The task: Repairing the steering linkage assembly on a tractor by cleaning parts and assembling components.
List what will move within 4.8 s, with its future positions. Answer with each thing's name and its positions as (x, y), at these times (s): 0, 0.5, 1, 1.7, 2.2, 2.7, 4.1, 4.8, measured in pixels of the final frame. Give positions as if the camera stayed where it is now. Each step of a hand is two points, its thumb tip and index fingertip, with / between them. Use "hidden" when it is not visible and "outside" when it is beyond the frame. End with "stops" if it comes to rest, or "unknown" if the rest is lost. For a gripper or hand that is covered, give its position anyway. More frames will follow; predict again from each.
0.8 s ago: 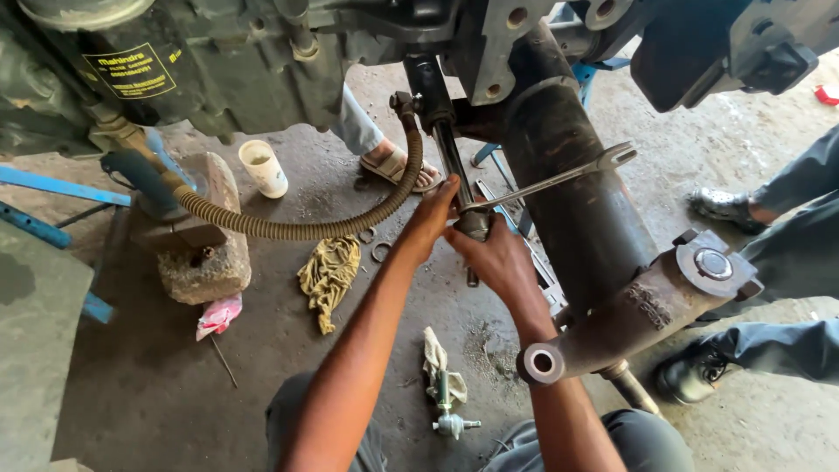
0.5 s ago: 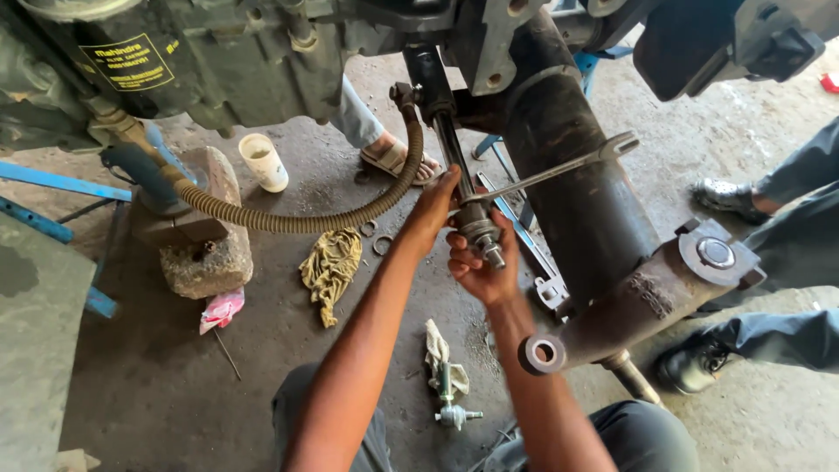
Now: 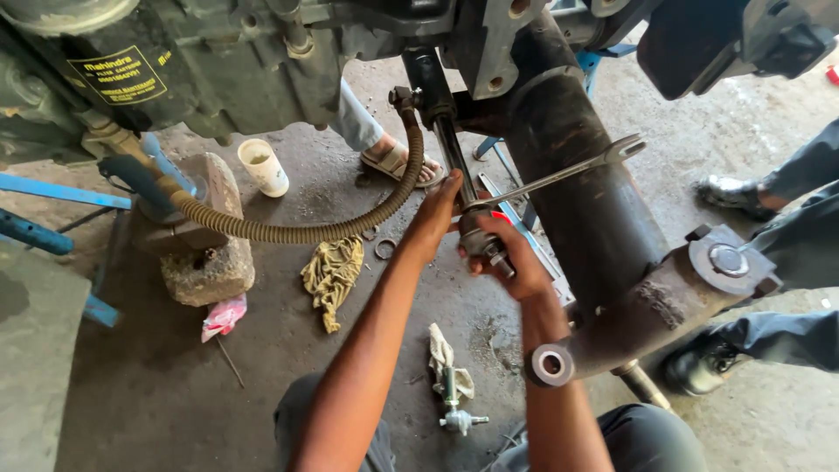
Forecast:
left hand: (457, 174)/(473, 186) (457, 171)/(475, 188) (453, 169)/(469, 185) (454, 167)/(466, 178) (454, 172)/(469, 182) (472, 185)/(506, 202) (460, 185)/(486, 197) (465, 181)/(493, 192)
right hand: (475, 223)/(464, 227) (463, 227)/(474, 217) (449, 230)/(479, 218) (459, 231)/(472, 230) (482, 223)/(464, 227) (465, 234)/(490, 229) (501, 196)/(480, 225) (508, 210)/(489, 200)

